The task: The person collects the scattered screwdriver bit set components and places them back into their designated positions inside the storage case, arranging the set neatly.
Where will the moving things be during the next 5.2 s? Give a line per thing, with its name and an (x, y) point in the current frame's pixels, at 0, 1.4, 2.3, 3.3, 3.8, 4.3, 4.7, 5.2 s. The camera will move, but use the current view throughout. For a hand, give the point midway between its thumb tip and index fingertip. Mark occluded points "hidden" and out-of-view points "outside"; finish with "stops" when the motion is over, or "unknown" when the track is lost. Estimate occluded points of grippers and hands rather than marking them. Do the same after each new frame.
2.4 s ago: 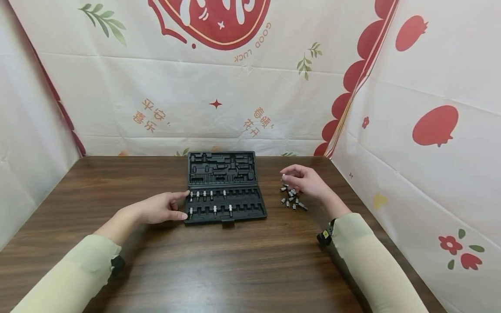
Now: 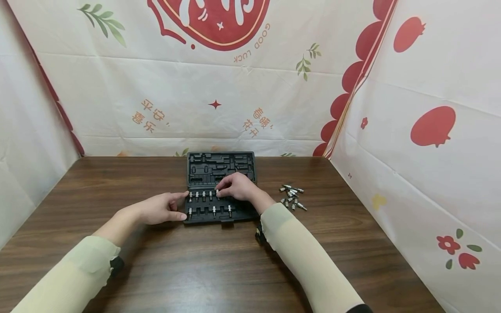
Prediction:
right hand: (224, 193) (223, 189) (231, 183) (280, 185) (300, 198) (308, 204) stops

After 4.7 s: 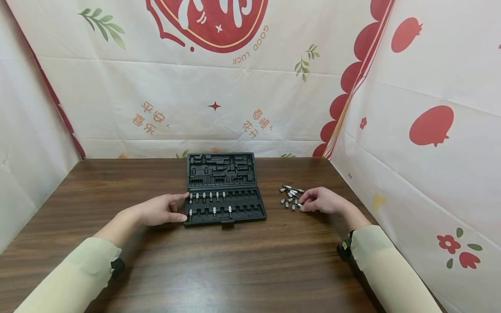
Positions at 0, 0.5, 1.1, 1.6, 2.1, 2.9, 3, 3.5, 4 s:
silver screwdriver bit socket: (301, 206) (301, 207) (295, 194) (280, 185) (264, 181) (236, 187) (234, 188) (231, 193) (231, 194)
right hand: (308, 206) (310, 207) (300, 191) (285, 183) (270, 180) (243, 186) (241, 187) (237, 191) (239, 188)

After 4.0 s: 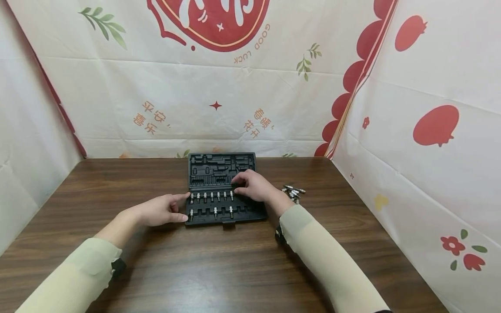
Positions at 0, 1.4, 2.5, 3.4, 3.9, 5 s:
right hand: (240, 188) (238, 188) (275, 178) (309, 185) (310, 190) (311, 183)

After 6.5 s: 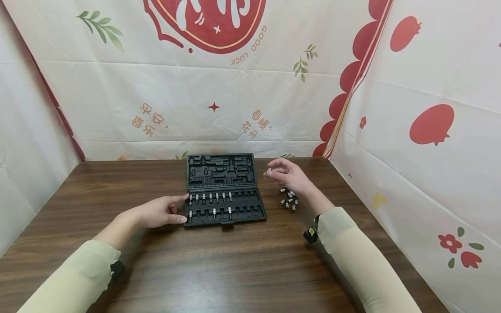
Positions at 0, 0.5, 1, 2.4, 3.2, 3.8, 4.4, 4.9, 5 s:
silver screwdriver bit socket: (268, 173) (258, 172) (245, 178) (236, 194) stops
right hand: (276, 169) (266, 171) (252, 176) (243, 194) (244, 189) stops

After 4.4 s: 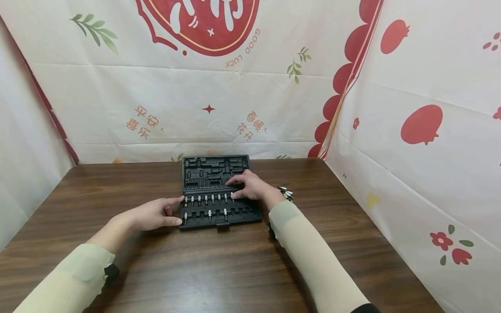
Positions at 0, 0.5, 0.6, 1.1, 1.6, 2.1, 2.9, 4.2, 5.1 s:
right hand: (236, 190) (236, 190) (236, 190) (236, 190) (237, 190) (237, 190) (237, 190) (243, 185) (270, 182)

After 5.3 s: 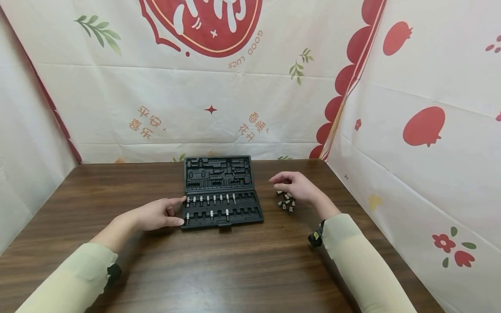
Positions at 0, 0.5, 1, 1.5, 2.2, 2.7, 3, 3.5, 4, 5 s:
silver screwdriver bit socket: hidden (291, 194) (291, 194) (294, 194) (299, 193) (300, 187) (293, 184) (281, 181) (268, 181) (247, 190)
right hand: (281, 184) (296, 187) (299, 189) (303, 193) (309, 193) (309, 189) (302, 185) (291, 180) (276, 178) (254, 187)

